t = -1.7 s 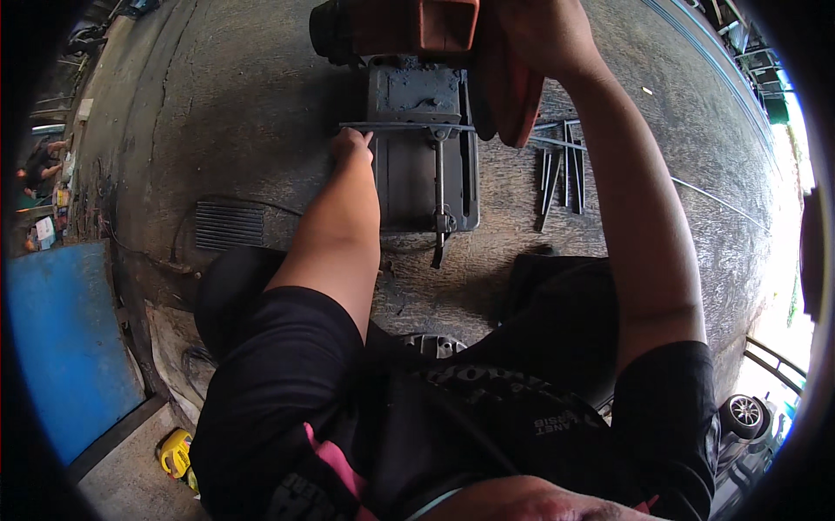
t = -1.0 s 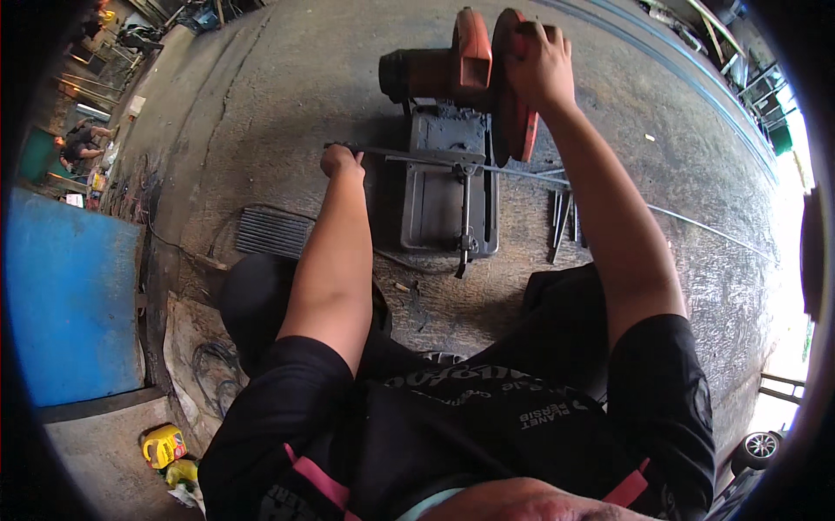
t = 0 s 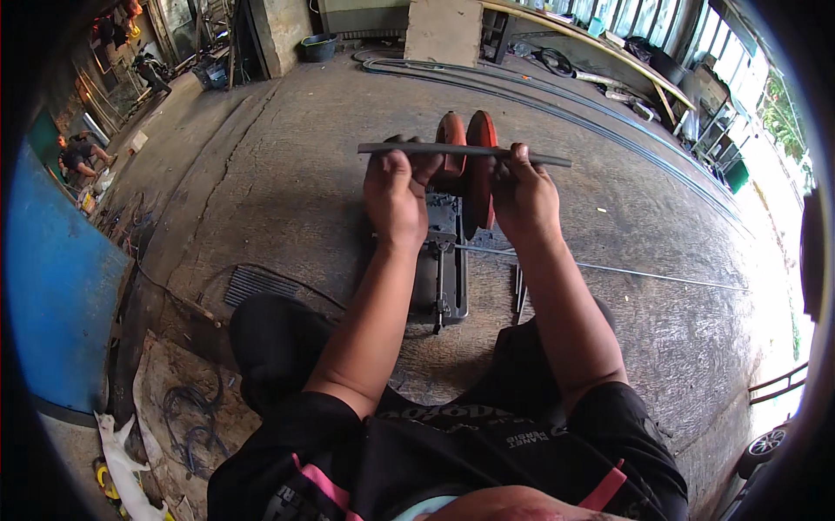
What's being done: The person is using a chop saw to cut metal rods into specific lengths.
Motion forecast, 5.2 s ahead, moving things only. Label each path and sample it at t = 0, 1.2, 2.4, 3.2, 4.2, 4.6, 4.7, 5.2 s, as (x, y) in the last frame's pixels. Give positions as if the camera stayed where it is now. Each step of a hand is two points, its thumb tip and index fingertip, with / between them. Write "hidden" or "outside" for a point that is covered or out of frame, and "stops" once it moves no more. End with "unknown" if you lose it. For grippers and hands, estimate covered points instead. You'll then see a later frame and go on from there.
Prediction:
short metal rod: (465, 151) (385, 185) (355, 257) stops
left hand: (393, 152)/(399, 141) (381, 157)/(381, 157) (353, 278)/(348, 274) (395, 301)/(391, 307) (399, 318)/(405, 323) (396, 321)/(402, 325) (405, 321)/(413, 326) (421, 318)/(428, 317)
right hand: (524, 146)/(505, 146) (399, 236)/(399, 235) (391, 284)/(395, 283) (430, 341)/(427, 337) (470, 323)/(468, 320) (474, 338)/(473, 335) (461, 329)/(459, 324) (455, 327)/(456, 324)

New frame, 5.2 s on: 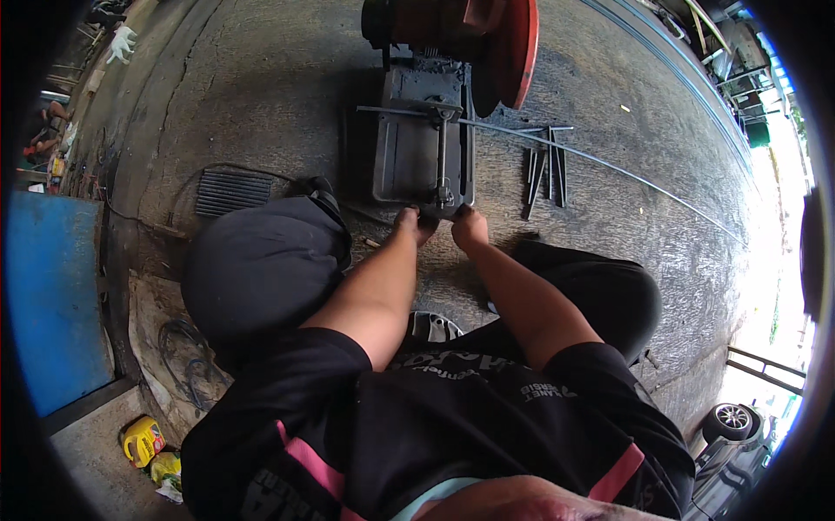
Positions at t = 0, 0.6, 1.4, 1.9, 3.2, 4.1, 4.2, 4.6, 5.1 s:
red chop saw head: (463, 27) (463, 27) (463, 27) (463, 27) (463, 27) (458, 47) (457, 53) stops
left hand: (417, 204)/(426, 202) (430, 203)/(411, 209) (446, 214)/(429, 211) (439, 215)/(431, 215) (446, 92)/(415, 41) (491, 27)/(476, 36) (487, 45)/(471, 54) (481, 56)/(471, 61) (483, 51)/(466, 53)
right hand: (458, 218)/(459, 213) (437, 223)/(448, 217) (425, 223)/(431, 223) (422, 236)/(420, 232) (472, 101)/(487, 46) (501, 84)/(511, 43) (501, 94)/(512, 52) (493, 53)/(524, 31) (500, 53)/(530, 25)

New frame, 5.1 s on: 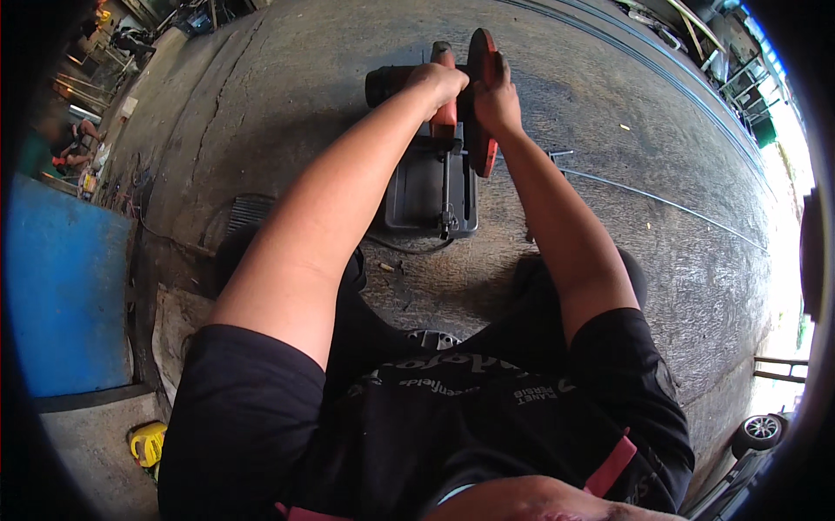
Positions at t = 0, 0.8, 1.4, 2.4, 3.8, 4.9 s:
red chop saw head: (446, 91) (444, 110) (444, 116) stops
left hand: (463, 84)/(451, 88) (461, 130)/(458, 144) (459, 151)/(455, 161) (458, 152)/(449, 164) (455, 155)/(448, 167) (458, 164)/(441, 166)
right hand: (479, 84)/(504, 56) (478, 125)/(503, 99) (477, 142)/(499, 119) (477, 142)/(495, 127) (478, 146)/(499, 126) (476, 150)/(497, 128)

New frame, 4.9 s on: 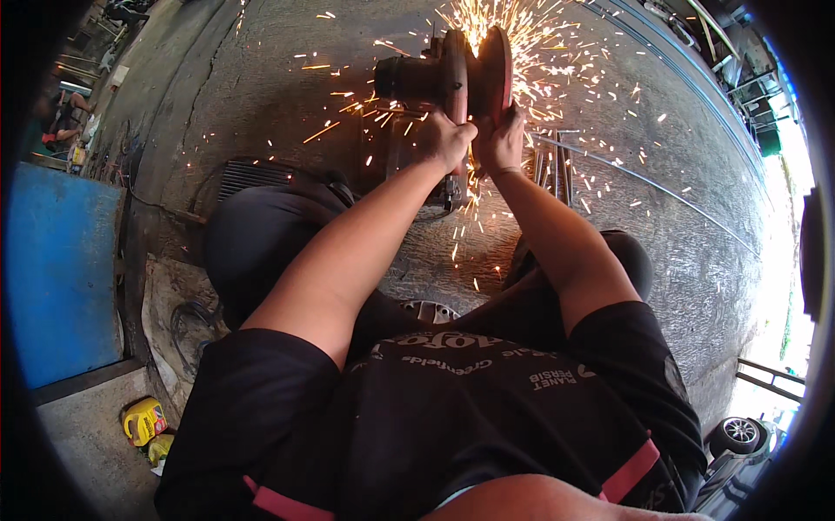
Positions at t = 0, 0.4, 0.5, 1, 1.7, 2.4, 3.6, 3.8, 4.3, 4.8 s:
left hand: (469, 132)/(451, 133) (465, 129)/(455, 135) (469, 131)/(455, 125) (471, 132)/(455, 134) (470, 133)/(459, 129) (466, 132)/(458, 131) (466, 144)/(453, 127) (467, 144)/(454, 129) (471, 125)/(458, 129) (477, 104)/(473, 119)
right hand: (488, 119)/(511, 100) (488, 119)/(512, 102) (487, 119)/(509, 103) (487, 122)/(511, 102) (488, 120)/(512, 102) (487, 121)/(510, 105) (485, 132)/(510, 112) (486, 132)/(510, 113) (489, 116)/(513, 99) (493, 98)/(515, 84)

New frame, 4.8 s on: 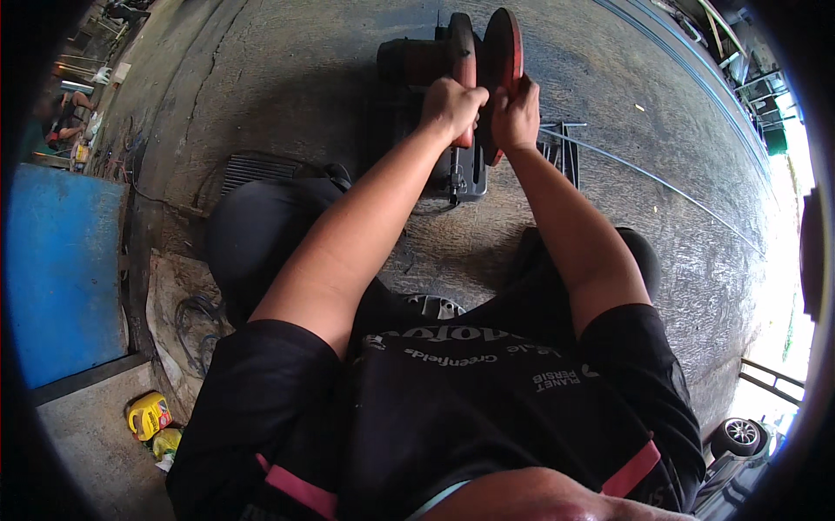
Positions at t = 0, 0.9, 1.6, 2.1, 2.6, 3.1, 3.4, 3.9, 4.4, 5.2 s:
red chop saw head: (462, 70) (461, 80) (465, 59) (486, 8) (489, 0) outside (470, 16) stops
left hand: (483, 97)/(478, 112) (470, 138)/(458, 123) (485, 85)/(479, 96) outside outside outside (408, 58)/(397, 59) (457, 209)/(449, 203) (455, 202)/(446, 211) (431, 263)/(427, 259)
right hand: (499, 91)/(521, 77) (491, 127)/(515, 106) (503, 77)/(522, 66) (519, 3)/outside outside outside (534, 59)/(547, 68) (467, 211)/(477, 210) (461, 226)/(474, 225) (466, 246)/(481, 241)

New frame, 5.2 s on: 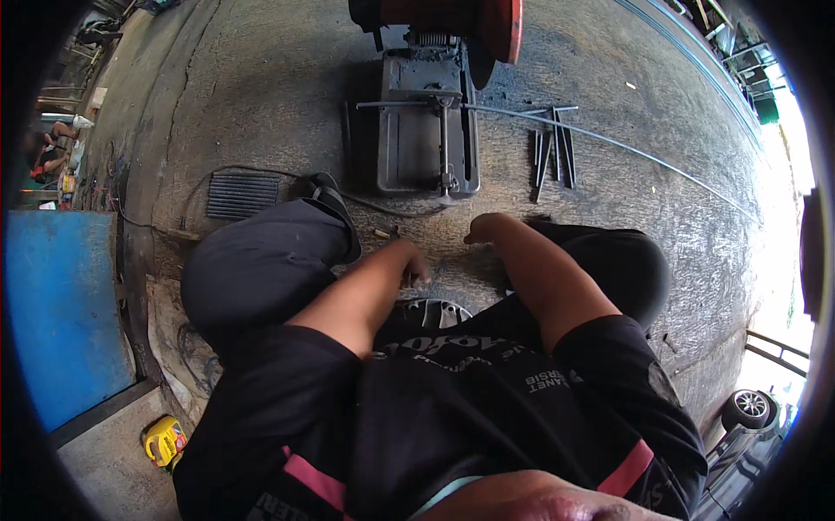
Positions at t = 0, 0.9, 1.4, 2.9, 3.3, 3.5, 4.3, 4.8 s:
left hand: (428, 267)/(424, 261) (445, 255)/(457, 230) (438, 234)/(436, 197) (424, 264)/(420, 257) (446, 249)/(462, 224) (438, 243)/(452, 212) (420, 252)/(420, 239) (444, 247)/(459, 221)

